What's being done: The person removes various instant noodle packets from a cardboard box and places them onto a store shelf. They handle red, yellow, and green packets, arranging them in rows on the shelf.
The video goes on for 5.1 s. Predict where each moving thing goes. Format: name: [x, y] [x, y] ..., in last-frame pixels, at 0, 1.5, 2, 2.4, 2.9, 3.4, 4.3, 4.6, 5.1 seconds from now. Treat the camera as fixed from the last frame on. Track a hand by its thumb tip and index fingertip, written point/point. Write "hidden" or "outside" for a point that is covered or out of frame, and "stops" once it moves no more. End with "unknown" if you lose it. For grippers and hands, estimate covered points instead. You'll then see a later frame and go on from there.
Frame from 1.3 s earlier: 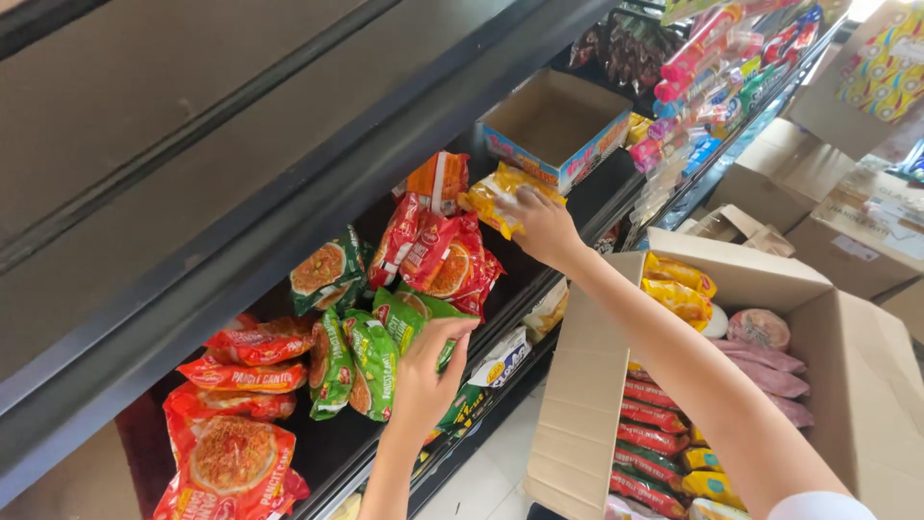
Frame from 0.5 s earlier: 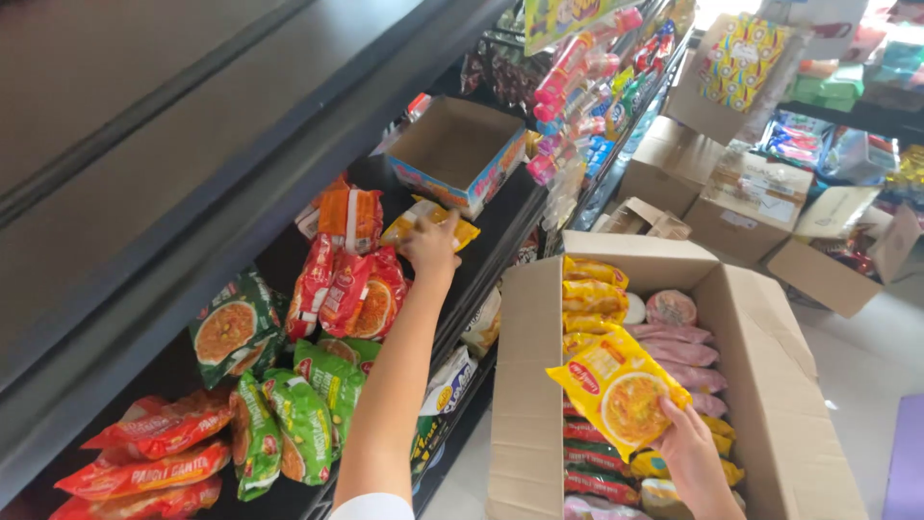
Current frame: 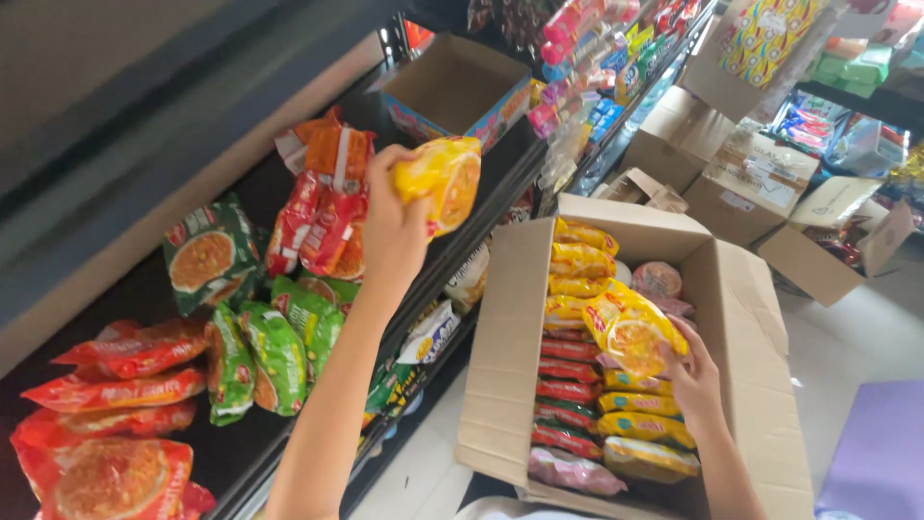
yellow noodle packet: [635, 332] [579, 307] [581, 308] [582, 306] [563, 328] stops
yellow noodle packet: [440, 181] [554, 338] [563, 336] [566, 333] [569, 327] [560, 351] stops
red and orange noodle packet: [339, 152] [339, 152] [339, 152] [339, 152] [339, 152] [339, 152] [339, 152] [394, 206] [398, 211]
red and orange noodle packet: [296, 144] [296, 144] [296, 144] [296, 144] [296, 144] [296, 144] [296, 144] [298, 161] [301, 162]
left hand: [426, 202]/[412, 160] [578, 356]/[528, 348] [584, 330]/[533, 342] [591, 326]/[540, 335] [562, 350]/[545, 344] [423, 215]/[417, 201] [404, 182]/[391, 188] [331, 187]/[325, 174] [316, 199]/[311, 187]
right hand: [665, 344]/[671, 320] [582, 337]/[587, 325] [569, 287]/[570, 264] [581, 286]/[578, 261] [577, 304]/[590, 277] [508, 392]/[498, 376] [463, 255]/[454, 240] [394, 258]/[381, 213] [406, 260]/[390, 207]

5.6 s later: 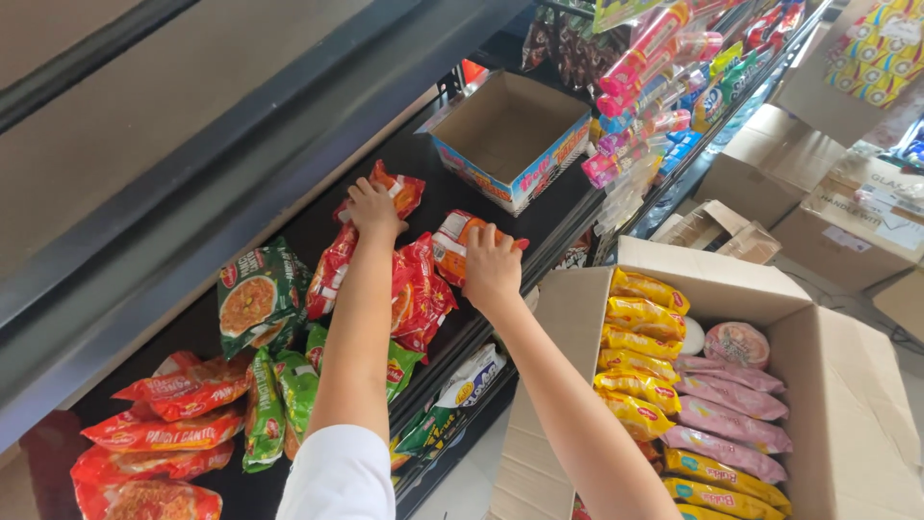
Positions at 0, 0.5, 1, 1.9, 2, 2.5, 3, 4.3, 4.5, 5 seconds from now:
red and orange noodle packet: [469, 247] [459, 206] [602, 222] [675, 454] [677, 462] [703, 510] [614, 423] [671, 422] [671, 435] [657, 492]
red and orange noodle packet: [385, 195] [370, 179] [367, 306] [632, 519] outside outside outside [661, 446] [661, 457] outside
left hand: [404, 226]/[372, 182] [352, 141]/[354, 139] [338, 300]/[371, 276] [616, 505]/[614, 481] [621, 516]/[621, 495] outside/[643, 519] outside [650, 455]/[661, 382] [666, 435]/[660, 387] [514, 497]/[513, 478]
right hand: [473, 286]/[477, 236] [472, 232]/[487, 212] [645, 246]/[620, 221] [679, 515]/[659, 484] outside/[676, 462] outside/[674, 500] [627, 415]/[620, 394] [659, 446]/[672, 445] [670, 467]/[680, 459] [505, 341]/[486, 307]

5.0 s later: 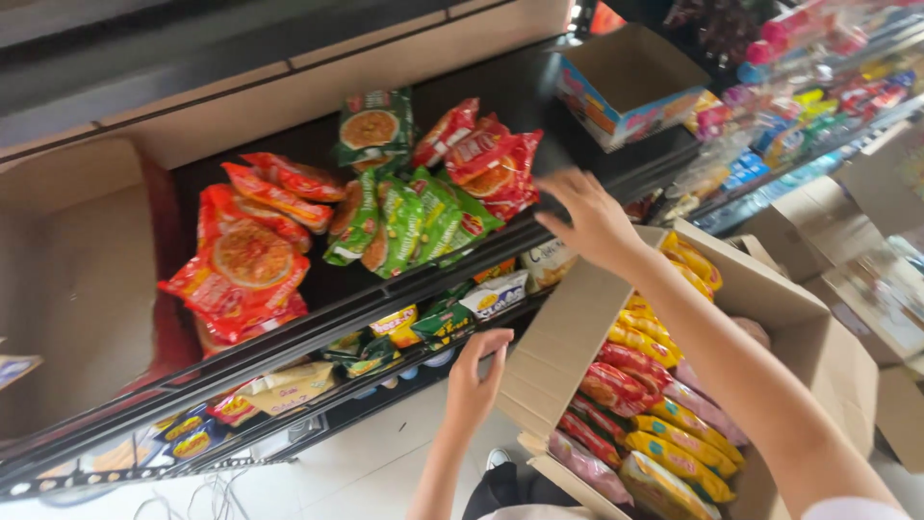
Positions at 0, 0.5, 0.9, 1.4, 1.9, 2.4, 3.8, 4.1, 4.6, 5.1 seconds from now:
red noodle packet: [478, 149] [483, 161] [557, 270] [601, 392] [631, 368] [598, 386] hidden [598, 386] stops
red and orange noodle packet: [445, 133] [445, 133] [445, 133] [452, 120] [450, 75] [448, 322] [605, 417] [615, 398] [573, 395] [579, 394]
left hand: [502, 350]/[507, 335] [446, 364]/[451, 353] [462, 179]/[463, 163] [459, 150]/[441, 112] [402, 83]/[390, 60] [406, 322]/[430, 310] [563, 397]/[575, 373] [518, 377]/[524, 356] [551, 397]/[558, 385] [537, 389]/[545, 381]
right hand: [541, 219]/[537, 183] [524, 173]/[500, 143] [599, 303]/[591, 263] [648, 395]/[614, 383] [653, 398]/[638, 383] [612, 406]/[612, 374] [638, 415]/[625, 389] [630, 408]/[643, 373] [576, 413]/[576, 374] [573, 395]/[592, 356]

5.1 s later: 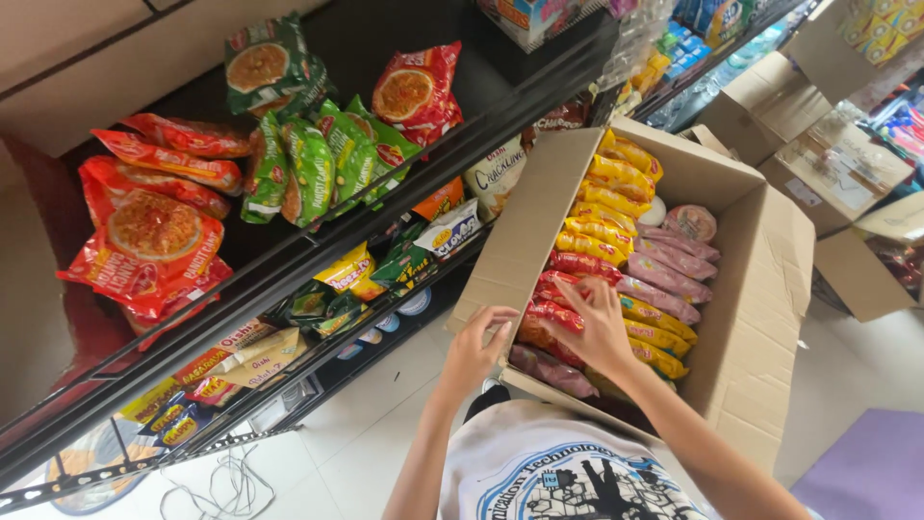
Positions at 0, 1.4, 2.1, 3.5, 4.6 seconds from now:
red and orange noodle packet: [552, 321] [563, 336] stops
red noodle packet: [413, 88] [556, 161] [594, 353] [577, 353] [542, 348]
red noodle packet: [437, 121] [418, 122] [446, 96] [574, 388] [560, 382]
left hand: [507, 325]/[514, 315] [432, 106]/[461, 81] [423, 84]/[447, 62] [582, 368]/[556, 320] [609, 345]/[612, 304]
right hand: [546, 323]/[557, 280] [599, 175]/[575, 167] [609, 375]/[612, 338] [582, 372]/[590, 331] [634, 246]/[652, 236]

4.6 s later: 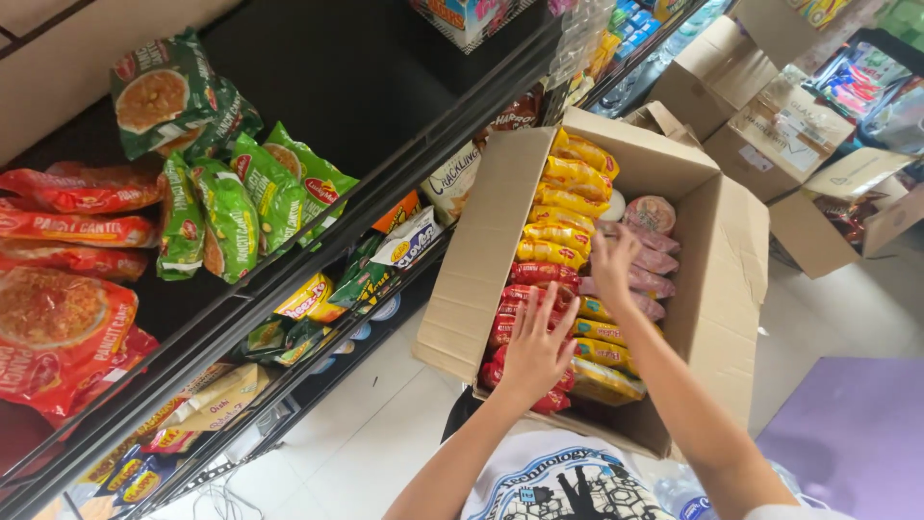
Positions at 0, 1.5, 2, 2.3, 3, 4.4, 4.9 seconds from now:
red noodle packet: [505, 357] [548, 373] stops
light green noodle packet: [309, 181] [350, 155] [350, 144] [332, 122] [553, 233] [658, 199] [646, 194]
light green noodle packet: [270, 194] [270, 194] [270, 194] [308, 157] [317, 104] [603, 314] [659, 269]
left hand: [576, 343]/[576, 302] [345, 367]/[352, 355] [338, 320]/[341, 308] [321, 190]/[336, 165] [313, 130]/[268, 88] [595, 345]/[559, 307] [638, 278]/[606, 259]
right hand: [598, 235]/[615, 222] [353, 146]/[357, 128] [349, 152]/[363, 126] [353, 145]/[358, 117] [587, 244]/[584, 221] [673, 210]/[668, 180] [669, 204]/[656, 177]

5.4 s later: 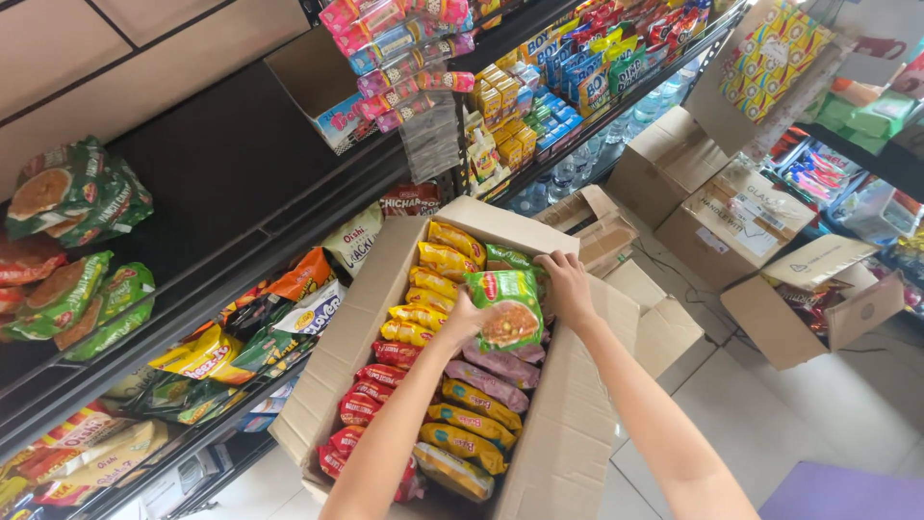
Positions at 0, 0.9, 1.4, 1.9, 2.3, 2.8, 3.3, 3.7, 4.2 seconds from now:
light green noodle packet: [510, 261] [534, 271] [520, 262] [497, 261] [518, 271] stops
light green noodle packet: [507, 309] [522, 290] [513, 290] [487, 291] stops
light green noodle packet: [61, 296] [61, 296] [61, 296] [61, 296] [61, 296] [106, 275] [122, 254] [213, 330] [292, 365]
light green noodle packet: [107, 312] [107, 312] [107, 312] [107, 312] [107, 312] [107, 312] [107, 312] [162, 285] [98, 243]
left hand: [500, 296]/[481, 281] [514, 281]/[527, 241] [506, 291]/[495, 243] [484, 305]/[470, 257] [281, 347]/[270, 319] [70, 433]/[71, 418] [29, 408]/[36, 394] [171, 288]/[161, 239] [117, 266]/[69, 236]
right hand: [545, 282]/[534, 262] [552, 275]/[540, 256] [537, 288]/[535, 276] [510, 297]/[503, 276] [304, 300]/[296, 289] [118, 268]/[164, 233] [123, 247]/[159, 242] [257, 334]/[271, 300] [327, 370]/[332, 347]

